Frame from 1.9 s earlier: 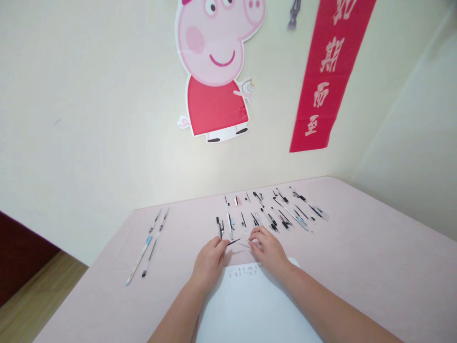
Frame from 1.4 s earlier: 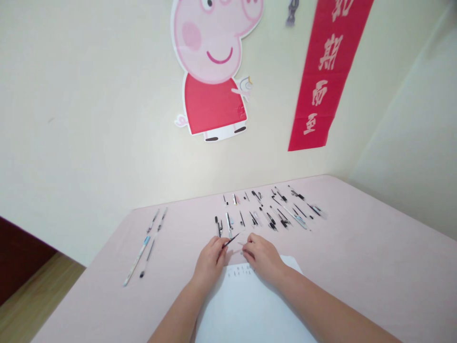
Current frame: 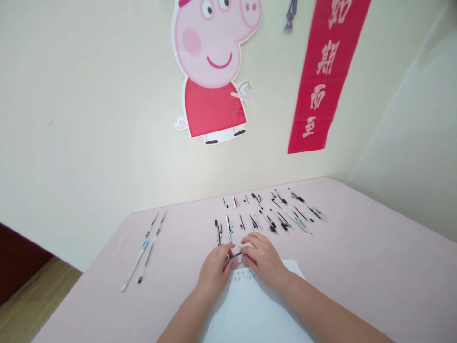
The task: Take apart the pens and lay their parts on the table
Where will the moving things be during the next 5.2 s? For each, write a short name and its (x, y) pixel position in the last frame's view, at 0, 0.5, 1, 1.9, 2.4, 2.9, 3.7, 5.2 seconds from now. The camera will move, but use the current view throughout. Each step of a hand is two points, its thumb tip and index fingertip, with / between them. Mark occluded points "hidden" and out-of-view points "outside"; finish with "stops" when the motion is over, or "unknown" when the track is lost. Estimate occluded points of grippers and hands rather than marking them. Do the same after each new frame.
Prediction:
black ink refill: (236, 255) (247, 252) (251, 255) hidden hidden hidden hidden hidden
clear pen cap: (226, 260) (228, 256) (228, 256) (229, 251) (230, 248) (231, 249) (230, 252) (224, 250)
left hand: (231, 261)/(236, 249) (230, 259)/(233, 250) (229, 258)/(232, 249) (234, 259)/(231, 243) (227, 249)/(225, 245) (226, 247)/(223, 243) (226, 246)/(223, 243) (230, 251)/(226, 245)
right hand: (245, 253)/(240, 256) (255, 249)/(255, 253) (262, 253)/(259, 257) (242, 252)/(246, 251) (241, 251)/(246, 250) (239, 255)/(241, 252) (238, 262)/(240, 258) (242, 254)/(241, 251)

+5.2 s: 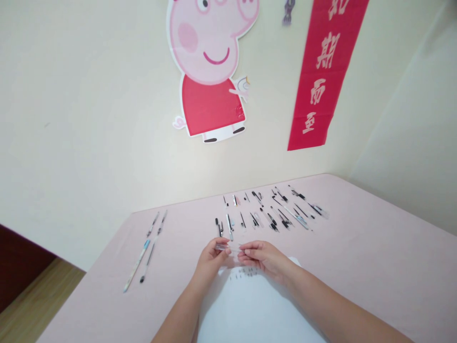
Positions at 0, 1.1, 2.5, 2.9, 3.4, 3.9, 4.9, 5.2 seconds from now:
clear pen cap: (225, 248) (237, 250) (233, 249) (234, 249) (232, 250) stops
left hand: (231, 249)/(228, 243) (243, 253)/(243, 252) (242, 251)/(238, 254) stops
right hand: (243, 252)/(242, 249) (244, 244)/(238, 250) (244, 253)/(243, 254) (243, 257)/(239, 258) (243, 259)/(238, 258) (243, 259)/(237, 254) (255, 254)/(252, 243) (249, 260)/(248, 244)

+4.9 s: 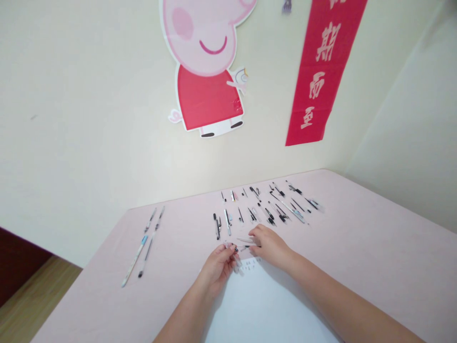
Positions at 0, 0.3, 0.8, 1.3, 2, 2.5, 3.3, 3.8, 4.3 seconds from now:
black ink refill: (247, 247) (248, 247) hidden hidden (237, 250) (237, 253) (224, 245) hidden hidden
clear pen barrel: (244, 240) (244, 240) hidden hidden (228, 242) (226, 246) (226, 247) hidden hidden
clear pen cap: (230, 247) (231, 247) (229, 247) (230, 246) (223, 242) (220, 242) (215, 237) hidden hidden
left hand: (237, 247)/(235, 247) (236, 246)/(235, 247) (236, 247)/(235, 248) (238, 248)/(236, 248) (234, 241)/(233, 239) (228, 241)/(229, 238) (218, 233)/(221, 231) (211, 200)/(208, 199) unknown
right hand: (252, 248)/(249, 238) (246, 253)/(245, 238) (242, 255)/(243, 247) (242, 250)/(243, 247) (231, 241)/(231, 242) (227, 244)/(229, 242) (233, 234)/(228, 232) (248, 238)/(241, 236) (249, 237)/(242, 236)

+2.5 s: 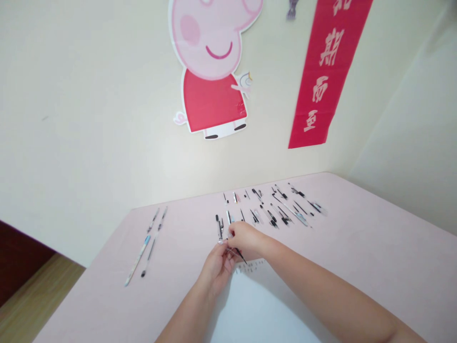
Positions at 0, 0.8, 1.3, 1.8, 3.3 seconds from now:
black ink refill: (240, 254) (227, 246) hidden hidden hidden
left hand: (231, 242)/(232, 239) (221, 234)/(224, 232) (214, 201)/(211, 200) unknown
right hand: (230, 245)/(232, 244) (236, 235)/(231, 233) (250, 240)/(243, 238) stops

